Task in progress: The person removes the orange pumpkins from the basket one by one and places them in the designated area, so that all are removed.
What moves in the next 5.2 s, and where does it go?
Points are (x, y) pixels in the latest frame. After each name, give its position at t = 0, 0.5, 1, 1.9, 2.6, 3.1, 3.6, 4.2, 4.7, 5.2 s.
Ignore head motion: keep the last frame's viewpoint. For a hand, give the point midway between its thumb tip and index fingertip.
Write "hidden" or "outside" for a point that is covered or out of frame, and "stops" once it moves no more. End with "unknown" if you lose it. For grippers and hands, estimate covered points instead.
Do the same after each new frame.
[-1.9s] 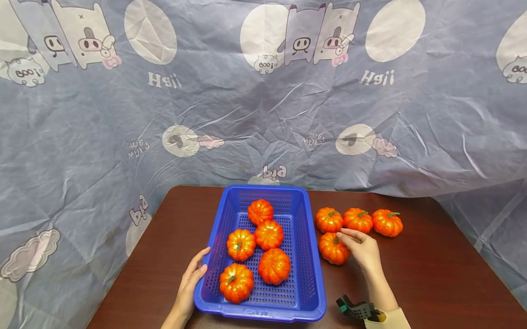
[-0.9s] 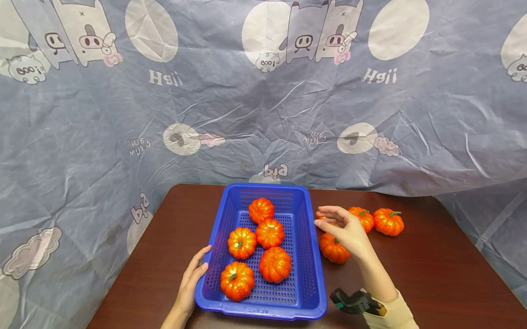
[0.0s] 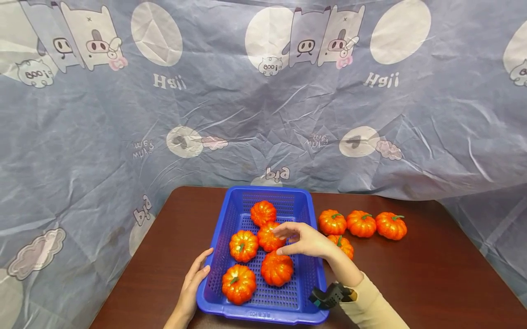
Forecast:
small orange pumpkin: (278, 270) (277, 269) (277, 277) (270, 271) (281, 233) (307, 220) (336, 223) (361, 231) (384, 236) (381, 248)
right hand: (281, 243) (276, 260) (278, 265) (277, 261) (293, 225) (320, 213) (350, 216) (369, 226) (391, 228) (385, 237)

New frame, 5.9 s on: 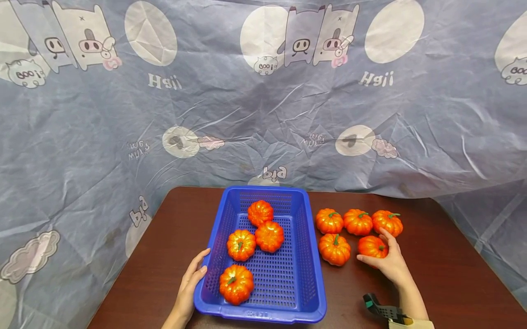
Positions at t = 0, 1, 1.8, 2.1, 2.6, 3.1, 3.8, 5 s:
right hand: (378, 241) (375, 243) (364, 223) (346, 218) (319, 209) (291, 209) (271, 221) (277, 237)

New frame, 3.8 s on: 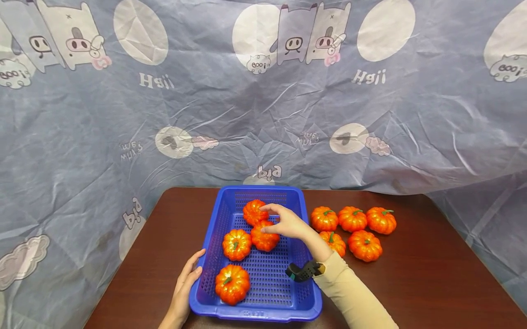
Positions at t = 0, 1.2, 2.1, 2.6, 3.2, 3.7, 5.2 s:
small orange pumpkin: (264, 237) (265, 237) (266, 231) (280, 218) (313, 212) (344, 216) (400, 238)
right hand: (267, 221) (273, 236) (273, 229) (286, 214) (323, 208) (359, 208) (414, 238)

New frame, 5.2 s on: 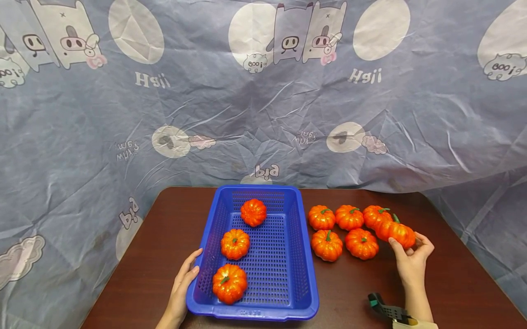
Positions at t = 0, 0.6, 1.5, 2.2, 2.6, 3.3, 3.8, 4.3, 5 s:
right hand: (410, 235) (405, 246) (410, 234) (356, 193) (318, 182) (261, 199) (244, 216) (238, 237) (241, 247)

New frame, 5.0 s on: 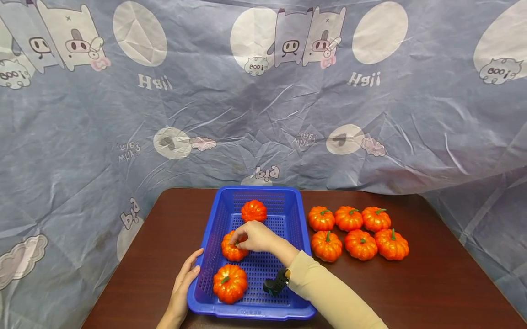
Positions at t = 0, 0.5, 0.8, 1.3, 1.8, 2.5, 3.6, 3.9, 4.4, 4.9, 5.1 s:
small orange pumpkin: (235, 246) (240, 249) (242, 245) (249, 236) (260, 229) (294, 230) (339, 262) (339, 272) (334, 276) stops
right hand: (241, 247) (242, 242) (244, 237) (251, 228) (265, 219) (305, 218) (355, 250) (353, 258) (348, 264) stops

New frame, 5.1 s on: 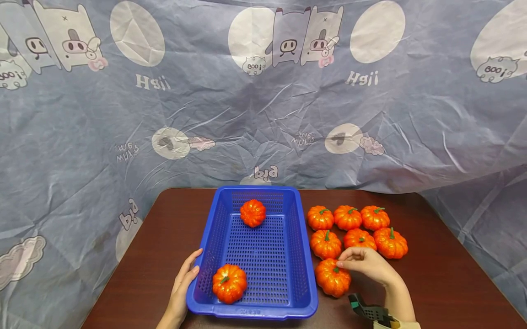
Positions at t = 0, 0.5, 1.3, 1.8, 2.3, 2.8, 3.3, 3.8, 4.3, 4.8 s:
small orange pumpkin: (229, 283) (229, 283) (229, 283) (229, 283) (229, 283) (229, 283) (230, 283) (228, 285) (228, 271) (234, 249)
right hand: (346, 264) (348, 248) (298, 221) (256, 227) (236, 242) (229, 264) (230, 281) (233, 283) (234, 267) (242, 243)

